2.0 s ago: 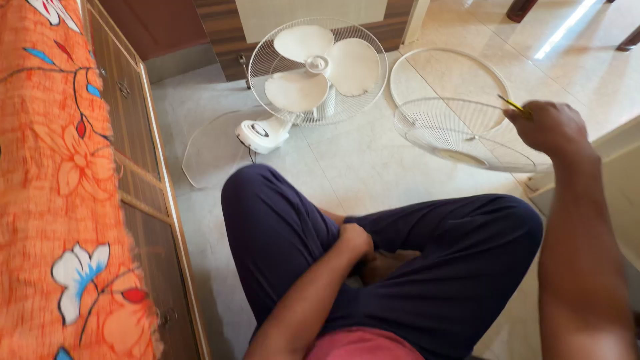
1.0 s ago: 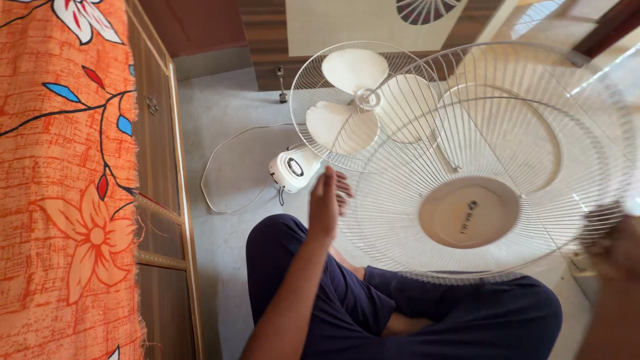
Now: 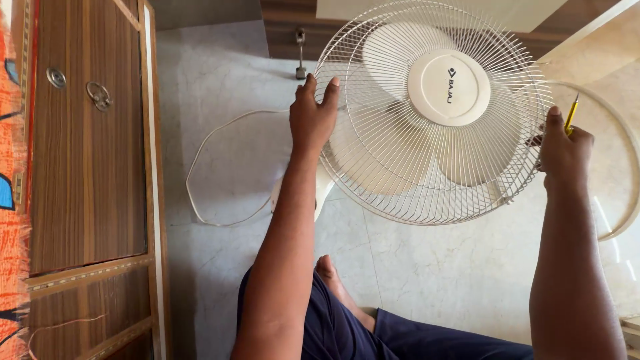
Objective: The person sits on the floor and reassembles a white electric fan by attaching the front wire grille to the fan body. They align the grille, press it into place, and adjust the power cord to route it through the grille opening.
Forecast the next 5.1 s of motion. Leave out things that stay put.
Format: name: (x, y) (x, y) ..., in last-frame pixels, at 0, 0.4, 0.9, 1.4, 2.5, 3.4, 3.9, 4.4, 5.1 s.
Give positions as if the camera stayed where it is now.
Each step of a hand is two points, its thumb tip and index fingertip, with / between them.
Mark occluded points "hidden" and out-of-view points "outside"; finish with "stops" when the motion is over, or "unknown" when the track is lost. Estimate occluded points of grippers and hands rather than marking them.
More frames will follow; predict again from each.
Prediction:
white front wire grille with logo cap: (448, 89) (443, 92) (437, 95) (436, 91) (434, 96) (440, 126) (452, 179) (449, 217) (428, 194)
white electric fan body with blades: (405, 130) (405, 130) (405, 130) (405, 130) (405, 130) (407, 161) (412, 203) (410, 232) (392, 210)
yellow screwdriver: (571, 116) (559, 116) (548, 113) (548, 113) (547, 121) (560, 170) (570, 273) (560, 349) (628, 348)
left hand: (338, 82)/(312, 75) (341, 83)/(309, 76) (339, 87)/(304, 81) (340, 91)/(307, 86) (332, 80)/(305, 86) (348, 108)/(313, 99) (364, 136)/(333, 115) (367, 156)/(342, 130) (362, 148)/(343, 130)
right hand: (555, 110)/(550, 140) (548, 109)/(536, 135) (539, 108)/(534, 143) (539, 111)/(532, 139) (535, 119)/(532, 151) (545, 165)/(532, 186) (551, 258)/(536, 265) (540, 329)/(537, 323) (607, 337)/(584, 331)

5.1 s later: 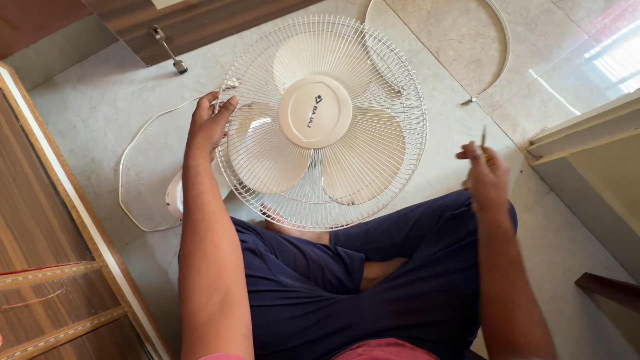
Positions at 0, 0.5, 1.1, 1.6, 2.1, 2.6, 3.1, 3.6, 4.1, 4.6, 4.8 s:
white front wire grille with logo cap: (315, 112) (311, 120) (325, 146) (325, 133) (336, 128) (338, 120) (336, 134) (335, 132) (332, 130) (328, 135) (328, 136)
white electric fan body with blades: (300, 140) (299, 145) (316, 156) (312, 149) (322, 153) (327, 158) (324, 168) (322, 154) (319, 148) (315, 151) (315, 151)
yellow screwdriver: (484, 145) (489, 181) (480, 175) (480, 175) hidden hidden hidden hidden hidden hidden hidden
left hand: (236, 100)/(221, 94) (236, 97)/(214, 90) (241, 140)/(219, 141) (241, 126)/(215, 130) (250, 120)/(226, 131) (240, 133)/(232, 134) (236, 137)/(232, 137) (239, 124)/(230, 127) (238, 128)/(232, 129) (229, 120)/(233, 132) (234, 121)/(232, 134)
right hand: (471, 146)/(462, 152) (481, 182)/(489, 182) (487, 135)/(491, 122) (417, 116)/(412, 116) (430, 119)/(422, 126) (438, 124)/(427, 122) (440, 143)/(431, 139) (445, 149)/(436, 119) (445, 129)/(434, 104) (423, 117)/(425, 109) (420, 118)/(424, 110)

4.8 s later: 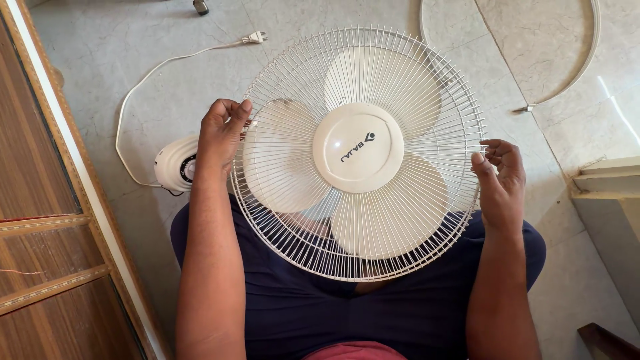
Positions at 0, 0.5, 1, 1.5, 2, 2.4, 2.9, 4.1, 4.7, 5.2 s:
white front wire grille with logo cap: (358, 148) (357, 151) (358, 150) (359, 148) (362, 150) (361, 148) (361, 148) (369, 141) (369, 145) (365, 150)
white electric fan body with blades: (338, 163) (339, 164) (341, 164) (344, 161) (346, 162) (345, 162) (344, 161) (353, 153) (353, 153) (348, 160)
left hand: (249, 103)/(244, 114) (246, 99)/(245, 113) (245, 97)/(245, 113) (230, 95)/(248, 106) (235, 95)/(247, 111) (235, 93)/(249, 105) (238, 93)/(248, 108) (260, 106)/(251, 113) (257, 108)/(246, 116) (257, 102)/(241, 111)
right hand: (475, 157)/(484, 145) (478, 157)/(486, 146) (486, 153)/(489, 146) (497, 149)/(492, 146) (502, 145)/(498, 145) (494, 145)/(492, 141) (491, 140)/(489, 139) (488, 141)/(493, 139) (487, 150)/(501, 152) (480, 154)/(496, 158)

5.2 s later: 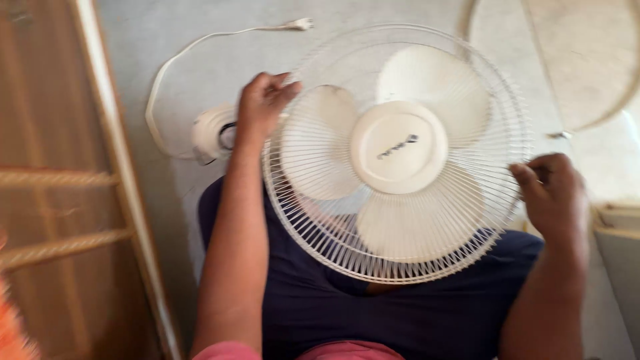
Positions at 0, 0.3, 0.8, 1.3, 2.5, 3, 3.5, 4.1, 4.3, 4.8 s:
white front wire grille with logo cap: (398, 147) (395, 152) (397, 149) (400, 148) (385, 133) stops
white electric fan body with blades: (377, 156) (372, 163) (373, 161) (375, 162) (363, 144) stops
white plastic grille rim band: (625, 102) (625, 102) (625, 102) (625, 102) (625, 102) (625, 102) outside outside outside outside
left hand: (299, 86)/(282, 93) (303, 90)/(288, 97) (304, 89)/(290, 96) (299, 87)/(289, 89) (277, 52)/(271, 51) (383, 56)/(370, 46) (545, 46)/(549, 16) (537, 71)/(533, 78) (535, 70)/(532, 83) (591, 41)/(580, 49)
right hand: (514, 167)/(531, 174) (513, 166)/(530, 175) (521, 164)/(529, 173) (525, 165)/(530, 172) (482, 94)/(488, 90) (518, 108)/(521, 103) (481, 107)/(479, 102) (554, 87)/(550, 85) (634, 114)/outside (596, 171)/(599, 170)

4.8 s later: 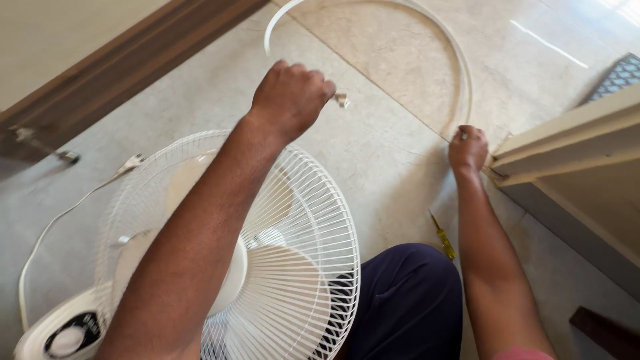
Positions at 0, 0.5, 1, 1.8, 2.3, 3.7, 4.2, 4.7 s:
white front wire grille with logo cap: (226, 262) (226, 262) (226, 262) (246, 263) (241, 268) (228, 271) stops
white electric fan body with blades: (212, 275) (212, 275) (212, 275) (246, 286) (242, 284) (226, 286) stops
left hand: (319, 90)/(321, 96) (64, 223)/(61, 213) outside (85, 325)/(92, 318) (87, 316)/(96, 320) (84, 299)/(95, 294) (81, 304)/(94, 309) (77, 303)/(92, 312)
right hand: (459, 132)/(461, 127) (457, 166)/(447, 143) (372, 207)/(377, 218) (358, 221)/(358, 219) (349, 228)/(345, 221) (348, 230)/(352, 230) (343, 235)/(338, 226) (336, 230)/(335, 220)

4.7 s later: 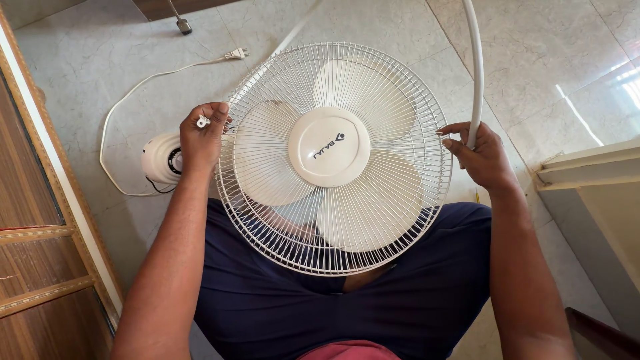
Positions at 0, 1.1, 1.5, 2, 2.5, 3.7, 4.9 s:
white plastic grille rim band: (472, 20) (480, 29) (482, 30) (483, 35) (487, 34) (486, 34) (252, 32)
left hand: (226, 106)/(222, 124) (227, 106)/(223, 124) (228, 108)/(224, 127) (225, 106)/(224, 125) (225, 109)/(223, 129) (229, 115)/(222, 122) (155, 130)/(163, 129)
right hand: (444, 142)/(445, 136) (455, 136)/(465, 134) (455, 137)/(464, 134) (457, 137)/(465, 133) (455, 136)/(467, 133) (455, 142)/(465, 138) (518, 156)/(530, 147)

